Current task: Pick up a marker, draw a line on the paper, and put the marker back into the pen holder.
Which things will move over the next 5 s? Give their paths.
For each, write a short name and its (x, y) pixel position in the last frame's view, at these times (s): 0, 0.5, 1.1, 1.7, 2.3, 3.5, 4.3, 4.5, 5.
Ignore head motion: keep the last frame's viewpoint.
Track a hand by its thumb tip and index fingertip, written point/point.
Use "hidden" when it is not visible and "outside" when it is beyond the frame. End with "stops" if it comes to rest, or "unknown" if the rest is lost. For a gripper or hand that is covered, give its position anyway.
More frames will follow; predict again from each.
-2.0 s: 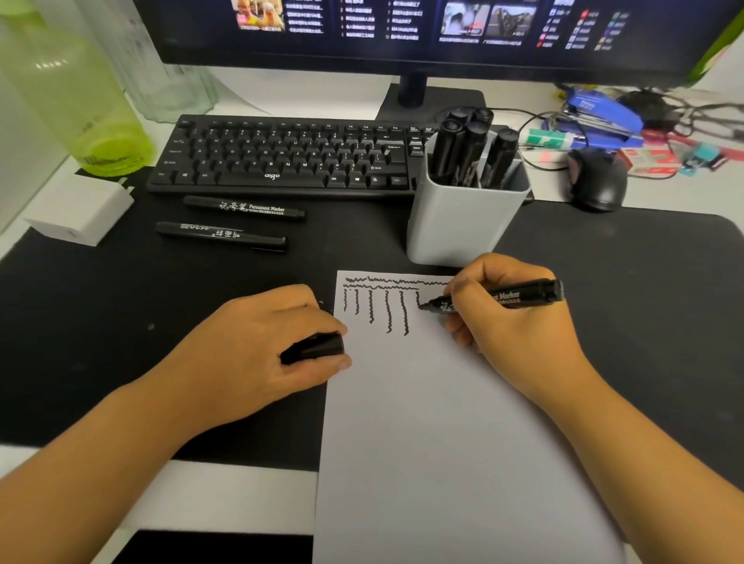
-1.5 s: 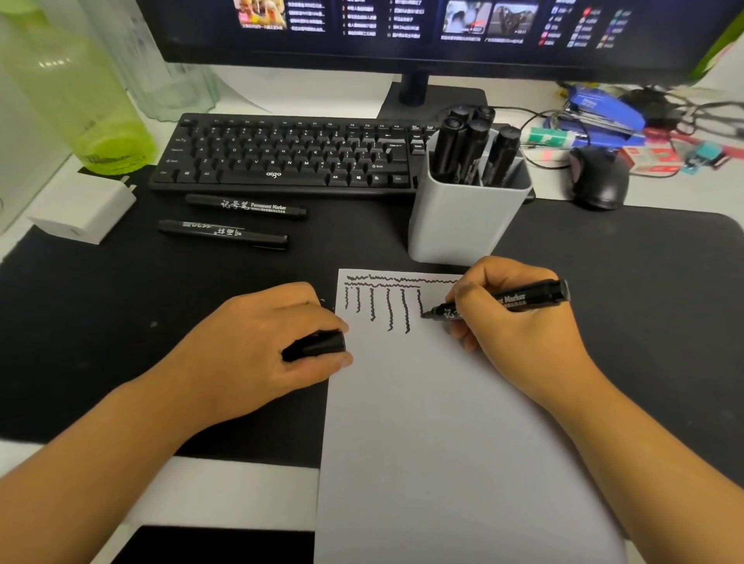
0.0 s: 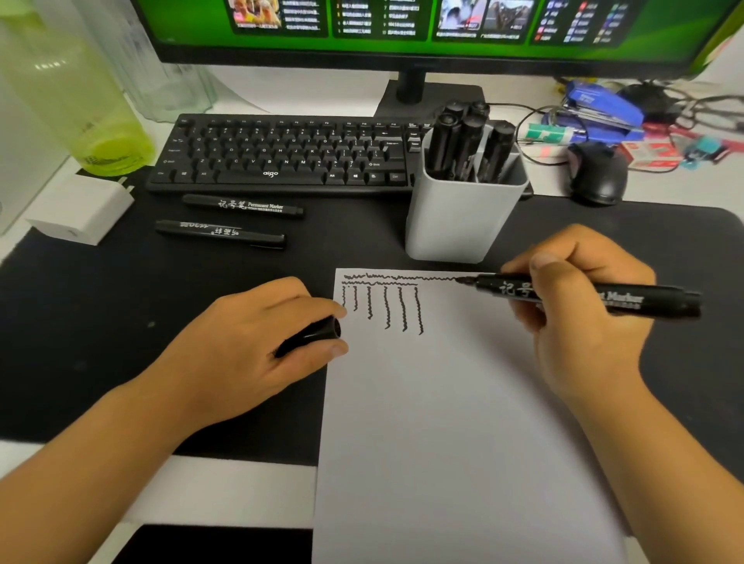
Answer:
black permanent marker: (587, 294) (583, 368) (531, 446) (499, 505) (531, 541) (539, 134) (527, 160) stops
black permanent marker: (220, 234) (220, 234) (220, 234) (220, 234) (220, 234) (232, 244) (356, 316) (438, 369) (448, 333)
black marker cap: (312, 334) (358, 359) (376, 410) (360, 483) (375, 506) hidden hidden hidden hidden
left hand: (348, 340)/(352, 311) (378, 376)/(375, 360) (401, 441)/(399, 408) (377, 549)/(391, 474) (395, 538)/(395, 524) (236, 253)/(240, 220) (356, 336)/(382, 297) (415, 397)/(428, 366) (430, 428)/(394, 399)
right hand: (537, 259)/(519, 281) (518, 330)/(488, 344) (457, 426)/(456, 418) (483, 469)/(426, 449) (461, 495)/(418, 467) (504, 161)/(545, 174) (402, 386)/(414, 354) (408, 330)/(419, 360) (405, 340)/(383, 359)

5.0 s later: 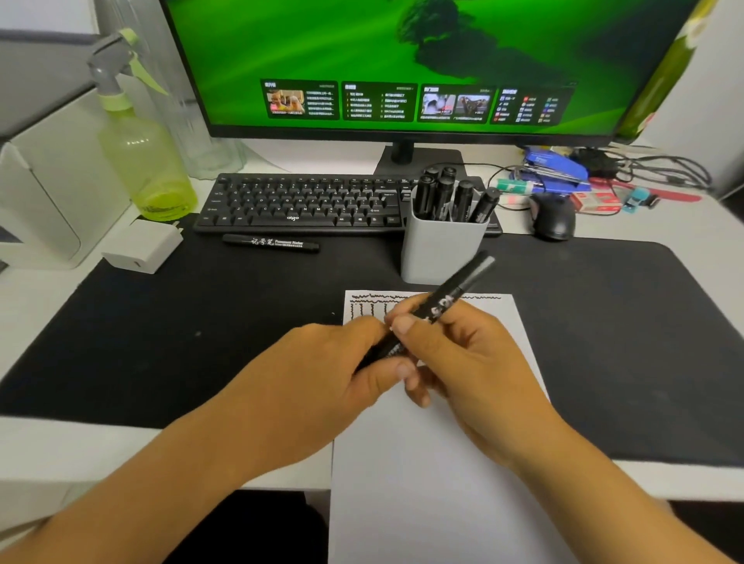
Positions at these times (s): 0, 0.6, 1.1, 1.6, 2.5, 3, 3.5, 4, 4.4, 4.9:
black permanent marker: (427, 310) (410, 323) (529, 330) (479, 281) (470, 294) (471, 295) (474, 298) (477, 303) (478, 305) (480, 308)
black marker cap: hidden (351, 328) (356, 359) (337, 334) (329, 343) stops
left hand: (416, 367)/(393, 369) (377, 343)/(388, 321) (354, 371)/(362, 391) (357, 341)/(354, 326) (358, 354)/(353, 341) stops
right hand: (400, 318)/(385, 335) (438, 342)/(410, 322) (499, 308)/(518, 339) (436, 275)/(441, 284) (449, 285)/(443, 301) (448, 291)/(442, 303) (449, 295)/(445, 311) (453, 298)/(451, 316) (454, 302)/(453, 319) (455, 303)/(456, 323)

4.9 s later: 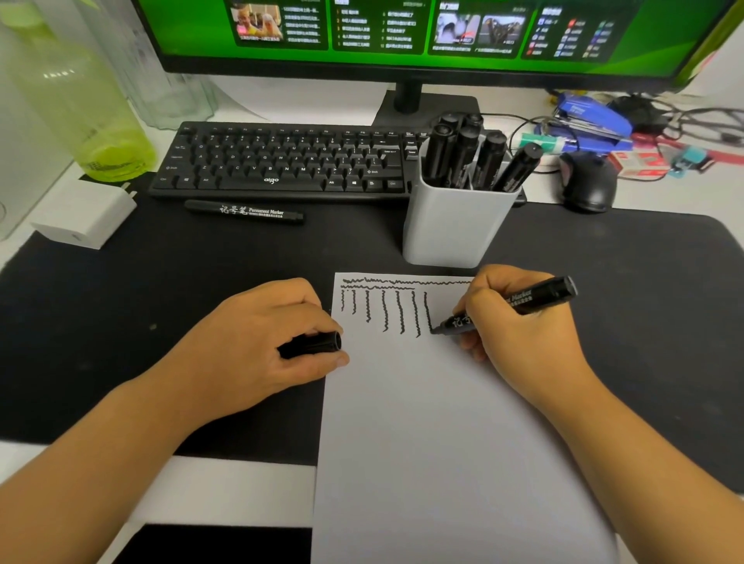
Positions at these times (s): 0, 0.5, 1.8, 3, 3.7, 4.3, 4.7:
black permanent marker: (506, 307) (552, 299) (573, 417) (487, 405) outside (498, 122) (485, 167)
black permanent marker: (244, 212) (244, 212) (244, 212) (244, 212) (244, 212) (248, 212) (269, 229)
black marker cap: (312, 344) (313, 345) (358, 375) (386, 390) hidden hidden hidden
left hand: (347, 360)/(345, 338) (349, 360)/(345, 337) (381, 406)/(375, 366) (424, 405)/(429, 388) (250, 238)/(230, 187) (232, 230)/(228, 193) (246, 240)/(253, 211)
right hand: (471, 294)/(470, 317) (519, 282)/(501, 300) (534, 380)/(507, 415) (490, 393)/(434, 351) outside/(671, 9) (467, 99)/(533, 135) (472, 100)/(459, 129)

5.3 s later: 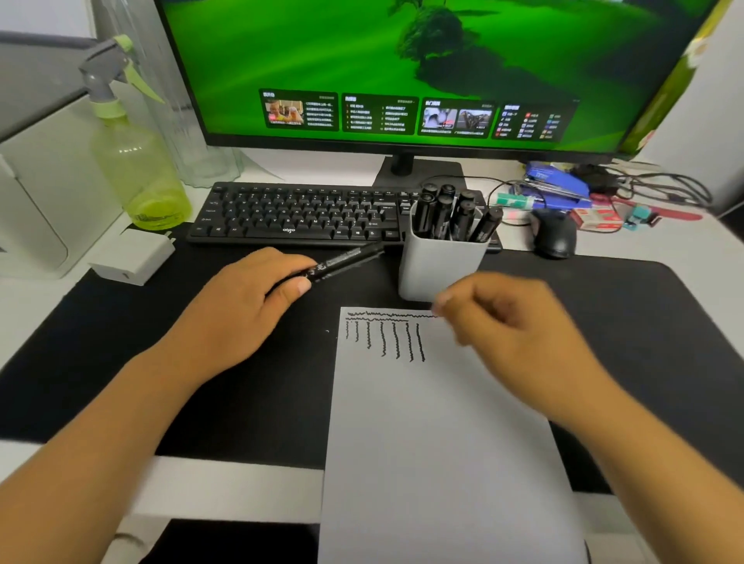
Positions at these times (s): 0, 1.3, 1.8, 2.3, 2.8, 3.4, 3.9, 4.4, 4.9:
black permanent marker: (328, 267) (468, 403) (635, 342) (515, 306) (488, 314) (483, 320) (483, 321) (486, 327) (489, 332)
black marker cap: hidden (394, 409) (309, 394) (347, 360) (336, 370) stops
left hand: (306, 279)/(320, 257) (391, 437)/(382, 438) (322, 399)/(306, 438) (371, 367)/(363, 349) (363, 383)/(355, 363) stops
right hand: (443, 297)/(440, 321) (444, 369)/(440, 406) (623, 308)/(631, 343) (483, 290)/(473, 299) (467, 304)/(458, 314) (458, 308)/(451, 319) (460, 313)/(451, 326) (463, 319)/(457, 335) (464, 322)/(459, 340)

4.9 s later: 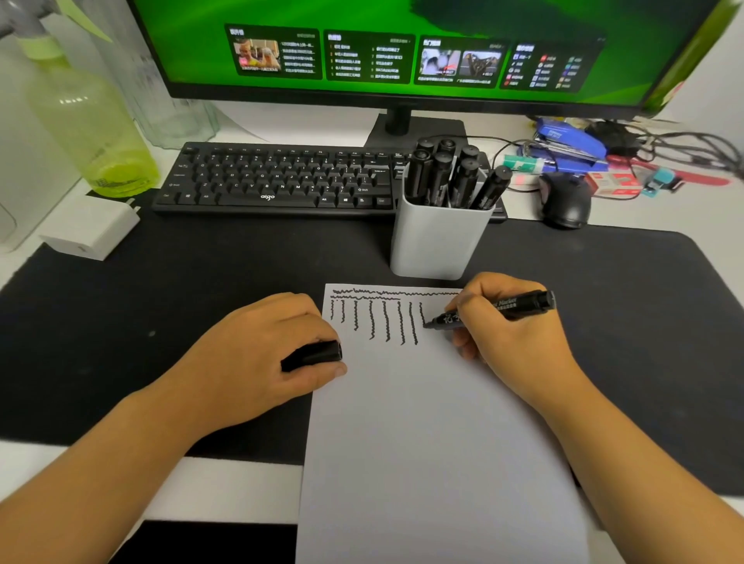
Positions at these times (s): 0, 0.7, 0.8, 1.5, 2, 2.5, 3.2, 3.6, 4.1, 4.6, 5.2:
black permanent marker: (491, 313) (494, 317) (495, 319) (508, 328) (515, 330) (555, 321) (531, 385) (492, 407) (478, 440) (486, 424) outside
black marker cap: (313, 355) (313, 355) (313, 355) (313, 355) (316, 356) (314, 353) (371, 388) (371, 403) (375, 442) (388, 420) hidden
left hand: (348, 365)/(339, 348) (346, 366)/(340, 347) (346, 366)/(340, 347) (347, 368)/(339, 346) (348, 370)/(342, 346) (347, 363)/(344, 335) (401, 418)/(385, 388) (402, 429)/(379, 405) (377, 469)/(373, 462) (405, 428)/(379, 435) (349, 375)/(327, 352)
right hand: (463, 302)/(456, 321) (465, 307)/(456, 326) (465, 308)/(459, 328) (479, 311)/(469, 336) (490, 305)/(474, 332) (531, 293)/(499, 314) (498, 359)/(460, 391) (443, 385)/(420, 401) (412, 440)/(413, 429) (400, 409)/(437, 440) (692, 36)/(660, 93)

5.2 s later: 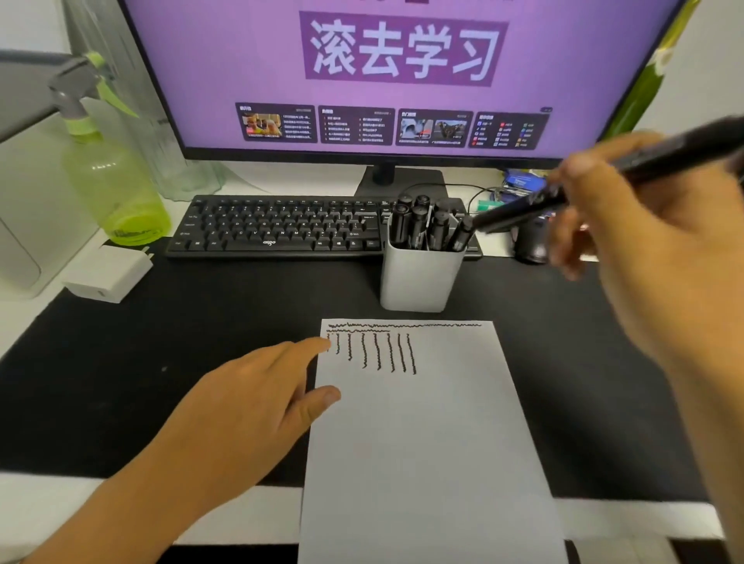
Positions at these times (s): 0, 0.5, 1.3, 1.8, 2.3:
black permanent marker: (616, 174) (499, 169) (468, 189) (459, 223) (458, 227)
left hand: (345, 396)/(325, 379) (335, 398)/(327, 377) (333, 399)/(328, 381) (332, 396)/(332, 369) (332, 401)/(332, 365)
right hand: (572, 143)/(559, 177) (471, 153)/(484, 178) (428, 188)/(434, 214) (434, 188)/(450, 225) (455, 177)/(448, 196)

